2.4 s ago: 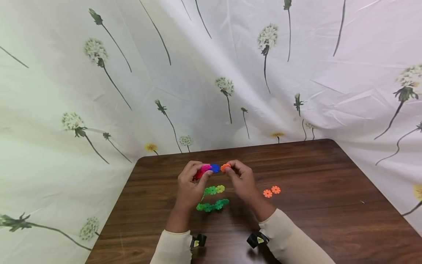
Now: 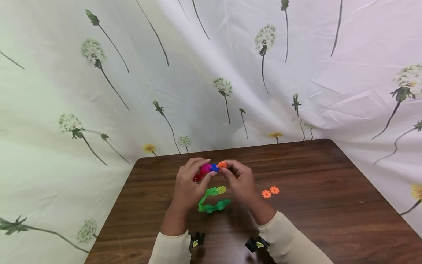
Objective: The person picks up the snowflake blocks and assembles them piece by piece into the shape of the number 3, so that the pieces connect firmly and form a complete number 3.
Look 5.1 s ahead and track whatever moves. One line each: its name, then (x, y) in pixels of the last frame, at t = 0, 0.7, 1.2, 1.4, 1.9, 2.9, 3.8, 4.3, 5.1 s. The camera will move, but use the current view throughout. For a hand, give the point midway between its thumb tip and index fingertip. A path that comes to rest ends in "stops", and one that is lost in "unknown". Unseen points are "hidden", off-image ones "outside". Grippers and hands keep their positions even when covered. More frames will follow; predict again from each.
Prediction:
orange snowflake block: (266, 194) (266, 194) (266, 194) (266, 194) (266, 194) (266, 192) (257, 182) (242, 177) (229, 173)
right hand: (213, 167) (213, 166) (236, 170) (243, 176) (254, 181) (256, 192) (244, 183) (232, 178) (219, 172)

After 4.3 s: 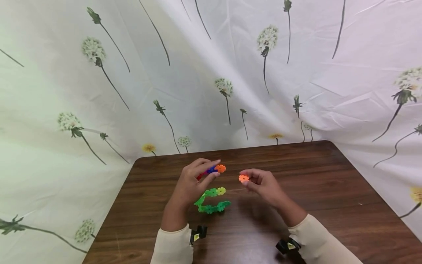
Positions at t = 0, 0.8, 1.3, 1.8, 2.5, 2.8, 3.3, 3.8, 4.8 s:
multicolored snowflake block assembly: (208, 191) (210, 192) (210, 191) (214, 192) (219, 194) stops
orange snowflake block: (243, 178) (231, 173) (230, 173) (233, 173) (233, 175) (233, 173) (231, 172) stops
right hand: (233, 179) (220, 173) (220, 172) (221, 172) (222, 173) (221, 171) (224, 171) (236, 174) (259, 176)

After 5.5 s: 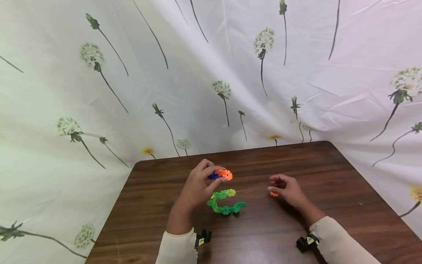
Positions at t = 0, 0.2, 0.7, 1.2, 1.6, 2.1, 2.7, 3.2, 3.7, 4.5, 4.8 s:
orange snowflake block: (274, 194) (274, 193) (274, 192) (274, 191) (272, 191) (260, 186) (251, 176) (244, 174) (243, 171) (244, 171) (245, 173)
right hand: (260, 184) (260, 186) (262, 191) (264, 192) (261, 191) (251, 188) (243, 178) (235, 175) stops

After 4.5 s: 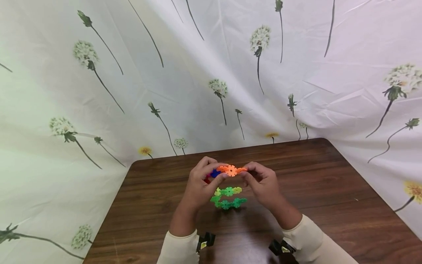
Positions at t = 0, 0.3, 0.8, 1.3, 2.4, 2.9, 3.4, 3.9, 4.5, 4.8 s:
multicolored snowflake block assembly: (222, 191) (223, 192) (223, 192) (223, 190) (222, 192) (228, 197) (231, 194) (237, 194) (246, 191) (249, 189)
orange snowflake block: (223, 169) (225, 170) (223, 169) (226, 165) (213, 173) (217, 176) (209, 173) (216, 181) (227, 166) (228, 160)
orange snowflake block: (231, 171) (233, 172) (232, 170) (235, 168) (214, 181) (217, 187) (207, 183) (213, 191) (223, 174) (224, 168)
orange snowflake block: (241, 169) (243, 171) (241, 170) (244, 167) (216, 192) (217, 199) (203, 193) (209, 199) (218, 181) (221, 174)
left hand: (219, 172) (221, 173) (220, 171) (214, 169) (213, 170) (220, 176) (215, 165) (215, 170) (209, 181) (203, 185)
right hand: (232, 173) (233, 174) (232, 173) (235, 171) (225, 182) (220, 194) (225, 194) (232, 193) (241, 191) (244, 188)

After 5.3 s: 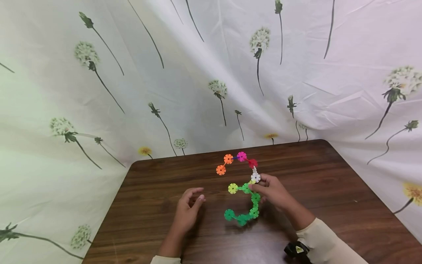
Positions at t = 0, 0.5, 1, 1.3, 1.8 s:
orange snowflake block: (228, 159) (224, 165) (229, 169) stops
orange snowflake block: (224, 165) (221, 170) (225, 174) stops
orange snowflake block: (221, 170) (218, 176) (223, 178) stops

